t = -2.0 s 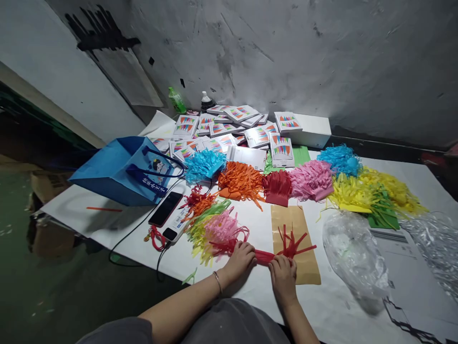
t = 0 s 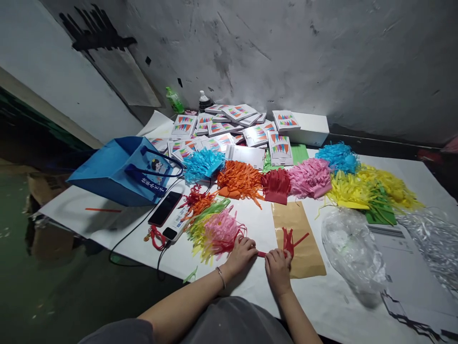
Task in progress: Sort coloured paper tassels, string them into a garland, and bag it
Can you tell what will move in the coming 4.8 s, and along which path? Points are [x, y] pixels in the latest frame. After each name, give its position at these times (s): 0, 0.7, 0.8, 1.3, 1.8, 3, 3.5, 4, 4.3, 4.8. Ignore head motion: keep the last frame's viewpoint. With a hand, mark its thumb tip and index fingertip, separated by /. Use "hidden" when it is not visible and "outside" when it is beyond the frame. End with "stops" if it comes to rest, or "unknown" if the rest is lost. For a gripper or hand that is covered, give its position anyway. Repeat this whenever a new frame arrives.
red paper tassel: [262, 254] [263, 255] [262, 255] [261, 251] [276, 266] [306, 271] [302, 252] [313, 248] [320, 246] [277, 269]
left hand: [257, 255]/[258, 254] [256, 249]/[256, 252] [255, 248]/[256, 251] [260, 251]/[260, 256] [282, 271]/[274, 275] [315, 252]/[309, 258] [336, 231]/[336, 236] [337, 232]/[337, 233] [321, 240]/[314, 239] [279, 259]/[276, 257]

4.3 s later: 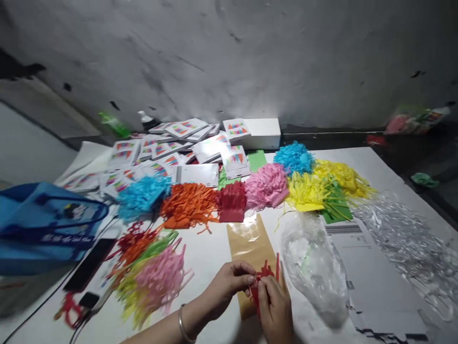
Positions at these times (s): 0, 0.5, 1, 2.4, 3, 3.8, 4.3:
red paper tassel: [260, 283] [206, 335] outside outside [165, 291] stops
red paper tassel: [131, 238] [131, 238] [131, 238] [131, 238] [129, 247] outside outside
left hand: [256, 279]/[254, 276] [179, 341]/[186, 331] outside [134, 336]/[142, 335] [98, 261]/[107, 257] outside/[102, 336] outside
right hand: [263, 285]/[256, 294] [189, 342]/outside outside outside [181, 270]/[192, 259] outside outside

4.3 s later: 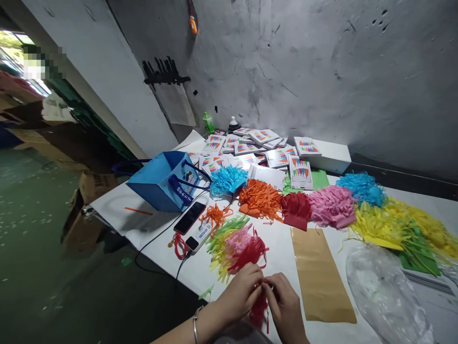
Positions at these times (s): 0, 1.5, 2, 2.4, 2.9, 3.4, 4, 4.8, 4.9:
red paper tassel: [258, 304] [242, 274] stops
stack of orange fringed paper: [260, 199] [264, 196] [263, 197] [255, 182] [292, 267] [285, 286] [285, 290] stops
left hand: [264, 285]/[266, 290] [257, 211]/[260, 204] [253, 207]/[258, 202] [252, 176]/[251, 179] [278, 243]/[281, 247] [284, 280]/[288, 275] [281, 275]/[286, 280] [281, 274]/[286, 273] [281, 274]/[285, 273]

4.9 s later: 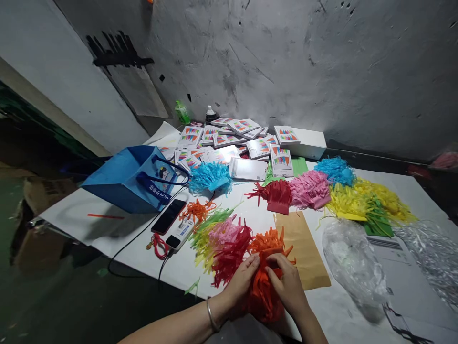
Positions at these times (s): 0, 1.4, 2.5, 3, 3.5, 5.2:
stack of orange fringed paper: [266, 272] [268, 273] [264, 276] [245, 224] [241, 173] [244, 185]
orange fringed paper sheet: hidden hidden hidden hidden [316, 241] [291, 272]
left hand: [261, 258]/[266, 256] [269, 266]/[271, 257] [260, 268]/[267, 267] [231, 198]/[229, 199] [247, 179]/[242, 173] [260, 265]/[262, 258]
right hand: [269, 267]/[264, 265] [269, 267]/[266, 272] [282, 256]/[275, 254] unknown

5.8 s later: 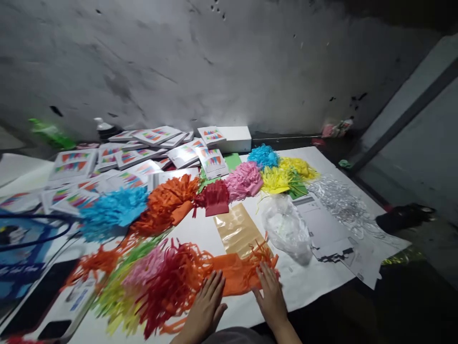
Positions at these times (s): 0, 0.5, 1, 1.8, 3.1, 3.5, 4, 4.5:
orange fringed paper sheet: [233, 272] [228, 267] [225, 262] [227, 269] [229, 273] stops
right hand: [255, 284]/[256, 267] [305, 234]/[302, 230] [293, 240]/[289, 236] [242, 275]/[240, 281] [235, 271]/[233, 273] [236, 270]/[233, 271] [233, 271]/[229, 270] [233, 273]/[228, 275]

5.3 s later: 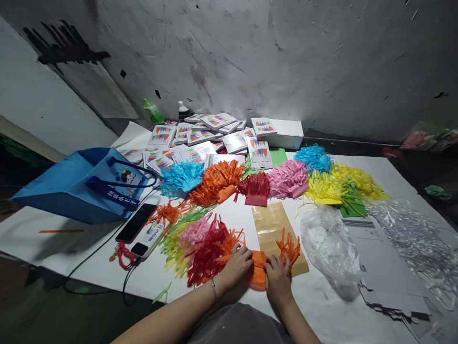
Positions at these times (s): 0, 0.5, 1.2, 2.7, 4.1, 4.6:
orange fringed paper sheet: [258, 269] [258, 267] [259, 266] [287, 277] [284, 273] hidden
left hand: [253, 265]/[253, 266] [252, 262]/[251, 263] [256, 262]/[255, 265] [302, 277]/[294, 275] [316, 232]/[316, 236] [316, 233]/[317, 237]
right hand: [265, 268]/[260, 266] [266, 265]/[262, 265] [265, 267]/[260, 265] [307, 269]/[299, 262] [313, 276]/[303, 283] unknown

